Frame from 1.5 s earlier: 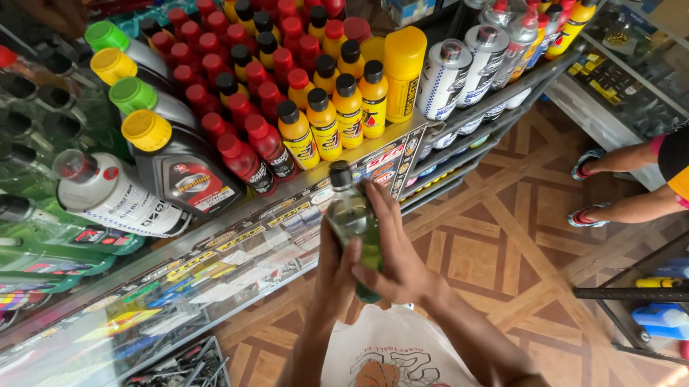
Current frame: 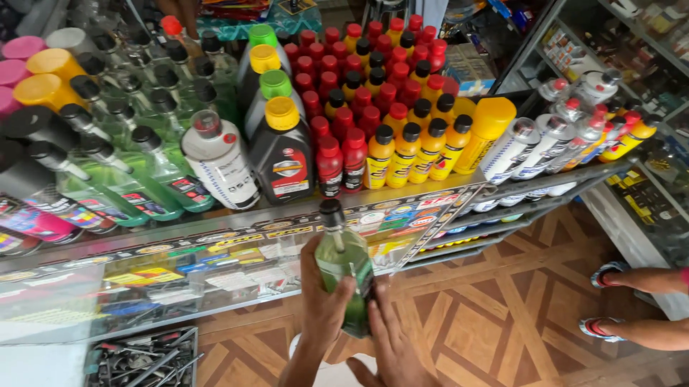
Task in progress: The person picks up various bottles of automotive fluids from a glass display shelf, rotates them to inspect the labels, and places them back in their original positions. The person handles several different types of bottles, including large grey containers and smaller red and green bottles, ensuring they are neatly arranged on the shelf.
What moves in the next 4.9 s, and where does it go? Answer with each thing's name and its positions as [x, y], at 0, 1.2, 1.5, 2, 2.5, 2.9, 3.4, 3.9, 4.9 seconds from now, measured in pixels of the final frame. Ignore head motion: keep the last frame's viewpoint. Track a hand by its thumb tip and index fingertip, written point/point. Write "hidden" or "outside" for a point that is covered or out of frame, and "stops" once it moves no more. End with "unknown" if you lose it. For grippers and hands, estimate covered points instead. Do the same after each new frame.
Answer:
clear green bottle with black cap: [344, 269] [295, 294] [278, 261] [345, 228] [338, 232] [359, 225] [414, 257] [392, 229] [368, 136]
small dark wiping rag: hidden hidden hidden hidden [373, 261] [403, 247] [422, 196] [430, 163] [455, 60]
left hand: [354, 277]/[329, 236] [299, 311]/[295, 256] [262, 271]/[264, 228] [354, 241]/[341, 204] [356, 243]/[329, 203] [379, 245]/[361, 197] [396, 288]/[402, 257] [405, 254]/[383, 220] [392, 185]/[367, 136]
right hand: [348, 358]/[371, 301] [308, 304]/[331, 254] [285, 329]/[310, 278] [357, 298]/[371, 226] [361, 278]/[361, 244] [402, 252]/[391, 239] [433, 234]/[405, 193] [399, 243]/[402, 178] [413, 101]/[397, 49]

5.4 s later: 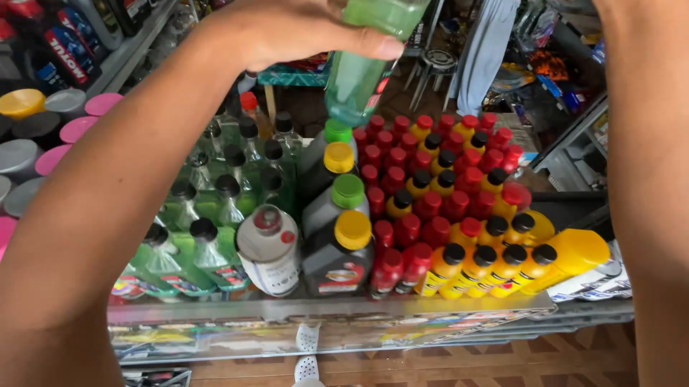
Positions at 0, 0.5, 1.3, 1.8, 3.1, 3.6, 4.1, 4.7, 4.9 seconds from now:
clear green bottle with black cap: [371, 48] [357, 28] [338, 90] [337, 112] [324, 111] [338, 117] hidden hidden hidden
small red bottle with black label: [385, 274] [385, 274] [385, 274] hidden [405, 258] [405, 273] [413, 329] [422, 315] [422, 328]
small dark wiping rag: hidden hidden [358, 59] [353, 89] hidden hidden hidden hidden hidden
left hand: [386, 55]/[380, 65] [370, 38]/outside [340, 118]/[336, 102] [332, 132]/[329, 118] [324, 121]/[314, 105] [259, 270]/[216, 238] [432, 359]/[428, 324] [446, 343]/[428, 298] [424, 348]/[429, 321]

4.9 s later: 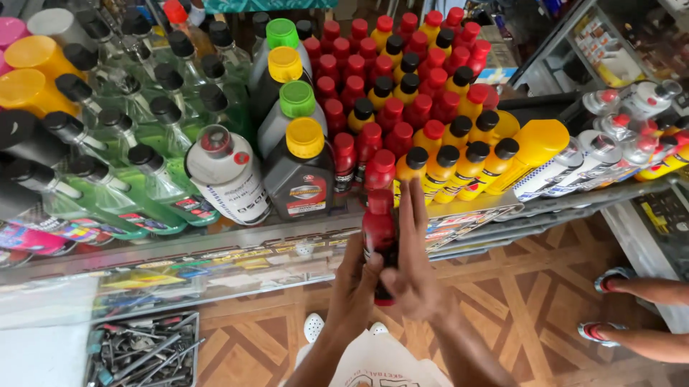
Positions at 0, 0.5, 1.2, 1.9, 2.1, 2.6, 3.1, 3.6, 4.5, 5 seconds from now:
small red bottle with black label: [380, 242] [323, 234] [311, 248] [340, 252] [346, 250] [354, 241] [359, 239] [406, 245] [403, 245] [399, 235]
small dark wiping rag: hidden hidden hidden hidden [371, 279] [383, 274] [400, 271] [420, 287] [415, 230] [441, 206]
left hand: [378, 257]/[384, 233] [297, 245]/[315, 215] [300, 270]/[313, 232] [324, 271]/[334, 238] [364, 272]/[342, 231] [384, 258]/[354, 225] [394, 250]/[349, 219] [430, 264]/[405, 222] [418, 277]/[403, 234] [415, 260]/[394, 212]
right hand: [387, 270]/[402, 188] [302, 298]/[324, 217] [288, 295]/[318, 199] [331, 318]/[349, 216] [368, 292]/[376, 261] [386, 300]/[391, 265] [404, 280]/[400, 247] [419, 274]/[405, 285] [398, 287]/[395, 233] [420, 226]/[411, 195]

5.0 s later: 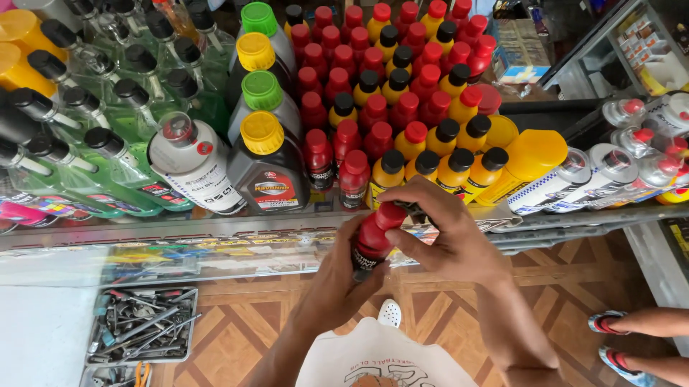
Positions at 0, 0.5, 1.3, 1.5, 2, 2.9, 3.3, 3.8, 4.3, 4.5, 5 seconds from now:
small red bottle with black label: [374, 241] [330, 203] [327, 179] stops
small red bottle with black label: [319, 159] [319, 159] [310, 135] [313, 133] [336, 85] [374, 287] [424, 273] [445, 293] [382, 265] [386, 283] [299, 268]
small dark wiping rag: [416, 215] [352, 186] [328, 133] [329, 133] [415, 84] [444, 331] [460, 317] [507, 275] [402, 336] [406, 293] [309, 316]
left hand: [385, 270]/[369, 215] [344, 231]/[317, 205] [329, 212]/[305, 199] [328, 213]/[305, 199] [327, 233]/[301, 206] [408, 345]/[406, 317] [434, 305]/[423, 242] [449, 309]/[434, 259] [367, 292]/[371, 252] [382, 317]/[375, 258] [280, 305]/[277, 261]
right hand: [391, 235]/[382, 200] [341, 196]/[324, 170] [328, 145]/[311, 124] [326, 146]/[315, 124] [358, 81]/[364, 26] [427, 328]/[427, 332] [489, 319]/[493, 309] [498, 279]/[508, 252] [410, 354]/[403, 337] [413, 298]/[409, 275] [315, 313]/[308, 297]

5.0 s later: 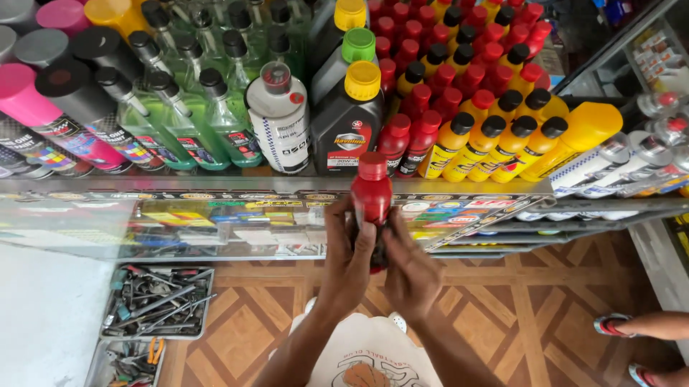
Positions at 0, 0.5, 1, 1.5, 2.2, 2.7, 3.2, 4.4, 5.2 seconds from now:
small red bottle with black label: [372, 210] [353, 214] [359, 206] [418, 201] [449, 204] [427, 203] [409, 189] [434, 215] [471, 236]
small dark wiping rag: [381, 249] [361, 242] [373, 260] [425, 246] [466, 204] [441, 235] [429, 235] [483, 198] [483, 211]
left hand: [370, 227]/[360, 198] [348, 225]/[355, 196] [356, 216]/[347, 179] [418, 207]/[403, 171] [442, 204]/[440, 178] [433, 207]/[421, 186] [422, 193]/[400, 173] [448, 242]/[448, 214] [431, 270]/[458, 240]
right hand: [385, 248]/[382, 232] [363, 237]/[358, 222] [380, 275]/[374, 262] [428, 262]/[422, 251] [461, 219]/[457, 198] [440, 251]/[437, 236] [433, 252]/[426, 236] [483, 214]/[484, 178] [467, 224]/[462, 208]

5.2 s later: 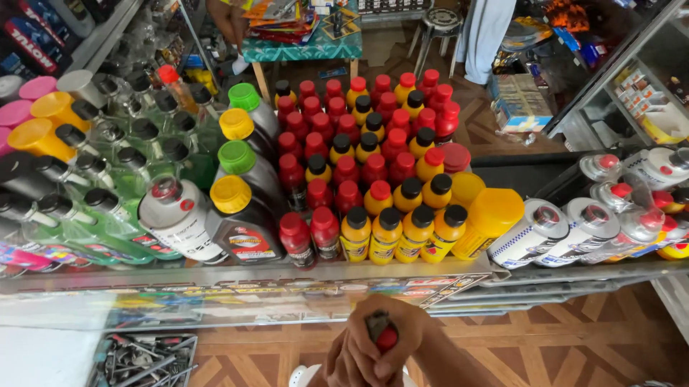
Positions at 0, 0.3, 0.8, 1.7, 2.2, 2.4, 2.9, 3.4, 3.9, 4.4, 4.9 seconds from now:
small red bottle with black label: [384, 342] [368, 322] [383, 309] [252, 130] [244, 149] [261, 165] [287, 190] stops
small red bottle with black label: [293, 181] [293, 181] [293, 181] [293, 181] [293, 181] [293, 181] [293, 181] [287, 161] [270, 133] [317, 212] [347, 310]
small dark wiping rag: [377, 322] [384, 298] [405, 239] [288, 84] [280, 110] [287, 138] [301, 180] [294, 154] [283, 113] [353, 166] [397, 283]
left hand: [350, 381]/[386, 337] [381, 340]/[381, 308] [398, 350]/[399, 297] [248, 140]/[239, 90] [226, 164]/[224, 103] [230, 165]/[230, 103] [226, 163]/[220, 102] [228, 339]/[190, 325] [279, 308]/[236, 290] [295, 310]/[259, 274] [348, 353]/[333, 320]
right hand: [357, 341]/[354, 321] [366, 302]/[360, 276] [414, 230]/[390, 243] [282, 114]/[252, 94] [277, 138]/[246, 121] [283, 160]/[258, 147] [304, 190]/[288, 175] [296, 170]/[282, 143] [278, 128]/[260, 102] [329, 190]/[310, 154] [393, 294]/[365, 261]

